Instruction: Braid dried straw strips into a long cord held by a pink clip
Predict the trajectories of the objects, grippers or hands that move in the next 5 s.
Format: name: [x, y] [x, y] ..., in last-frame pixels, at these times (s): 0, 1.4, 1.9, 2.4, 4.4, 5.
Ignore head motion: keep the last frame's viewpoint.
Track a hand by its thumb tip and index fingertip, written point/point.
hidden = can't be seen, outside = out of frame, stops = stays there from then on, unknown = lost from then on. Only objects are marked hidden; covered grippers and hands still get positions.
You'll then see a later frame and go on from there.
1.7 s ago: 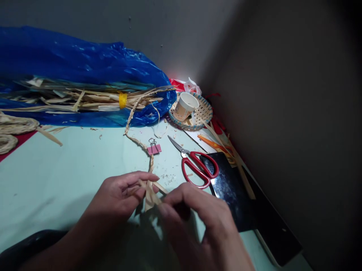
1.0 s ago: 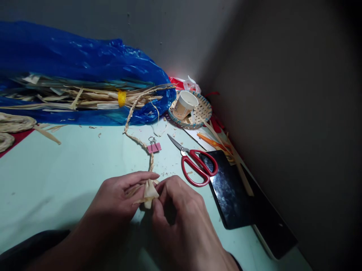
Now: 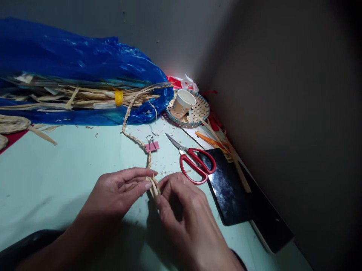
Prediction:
left hand: [155, 181]/[156, 174] [159, 183]/[157, 175] [157, 179]/[155, 174] [157, 183]/[150, 180] [154, 183]/[146, 185] [147, 178]/[137, 171]
right hand: [162, 189]/[166, 204] [164, 190]/[163, 198] [157, 191]/[157, 197] [161, 190]/[150, 198] [139, 201]/[146, 201] [146, 184]/[139, 202]

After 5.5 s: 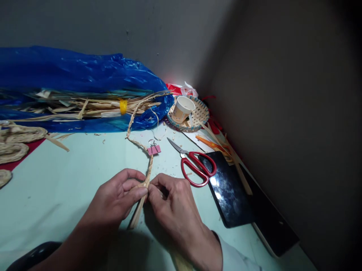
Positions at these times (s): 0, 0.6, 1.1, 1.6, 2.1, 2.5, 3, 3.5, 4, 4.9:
left hand: [152, 184]/[144, 180] [149, 183]/[144, 185] [144, 188]/[139, 207] [141, 195]/[142, 206] [147, 190]/[149, 191] [165, 187]/[154, 192] [152, 186]/[143, 200] [156, 187]/[147, 202] [157, 188]/[150, 196] [154, 190]/[140, 207]
right hand: [152, 186]/[148, 201] [147, 184]/[150, 196] [149, 186]/[150, 195] [152, 187]/[157, 206] [150, 183]/[153, 193] [154, 185]/[149, 201] [166, 199]/[159, 209] [155, 210]/[150, 217] [148, 186]/[146, 197] [153, 190]/[153, 207]

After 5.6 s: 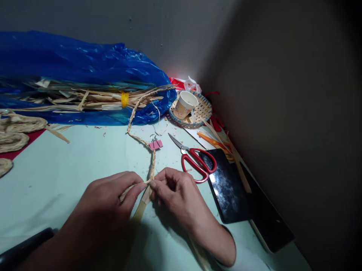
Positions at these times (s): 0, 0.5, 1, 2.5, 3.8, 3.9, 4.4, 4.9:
flat dried straw strip: [238, 164] [238, 164] [238, 164] [238, 164] [188, 176] [183, 180] [168, 199] [163, 210]
right hand: [149, 181]/[151, 192] [150, 180]/[153, 190] [152, 181]/[153, 194] [159, 186]/[160, 198] [200, 193]/[196, 193] [187, 196]/[184, 193] [167, 212]/[183, 241] unknown

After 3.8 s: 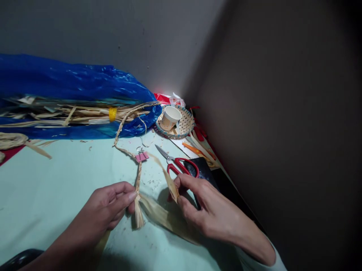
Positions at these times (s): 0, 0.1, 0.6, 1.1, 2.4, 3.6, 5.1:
flat dried straw strip: [171, 185] [165, 189] [153, 209] [148, 220] [140, 234] hidden hidden
left hand: [142, 191]/[135, 205] [144, 191]/[136, 201] [145, 190]/[139, 202] [145, 191]/[140, 198] [145, 195]/[139, 191] [141, 197]/[137, 201] [129, 199]/[127, 212]
right hand: [180, 200]/[176, 200] [168, 203]/[165, 201] [151, 222]/[166, 249] unknown

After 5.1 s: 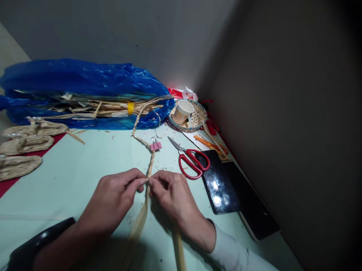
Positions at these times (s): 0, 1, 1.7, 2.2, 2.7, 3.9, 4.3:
braided straw cord: [152, 162] [152, 164] [152, 165] [152, 168] stops
left hand: [146, 179]/[144, 190] [145, 179]/[148, 179] [159, 183]/[155, 185] [155, 187]/[151, 194] [154, 184]/[150, 192] [143, 189]/[144, 196] [144, 211]/[158, 201]
right hand: [151, 181]/[149, 195] [149, 179]/[145, 196] [153, 182]/[148, 185] [158, 187]/[158, 199] [147, 201]/[148, 206] [150, 186]/[146, 198] [147, 192]/[150, 205]

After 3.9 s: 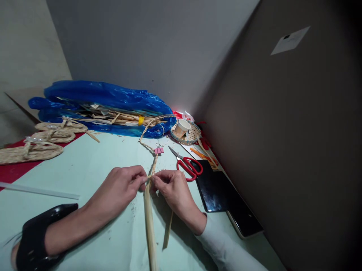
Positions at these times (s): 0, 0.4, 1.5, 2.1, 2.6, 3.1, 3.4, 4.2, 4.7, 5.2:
left hand: [149, 177]/[147, 186] [146, 199]/[157, 196] [158, 183]/[151, 186] [156, 183]/[152, 187] [157, 178]/[153, 182] [159, 181]/[154, 180] [153, 180]/[151, 182] [150, 191]/[154, 195] [156, 177]/[154, 180] [160, 182]/[151, 191]
right hand: [153, 178]/[148, 188] [152, 178]/[153, 189] [159, 183]/[157, 195] [159, 192]/[153, 193] [156, 181]/[155, 184] [151, 178]/[151, 191] [152, 179]/[150, 190] [153, 180]/[160, 194] [152, 179]/[152, 190] [160, 186]/[156, 196]

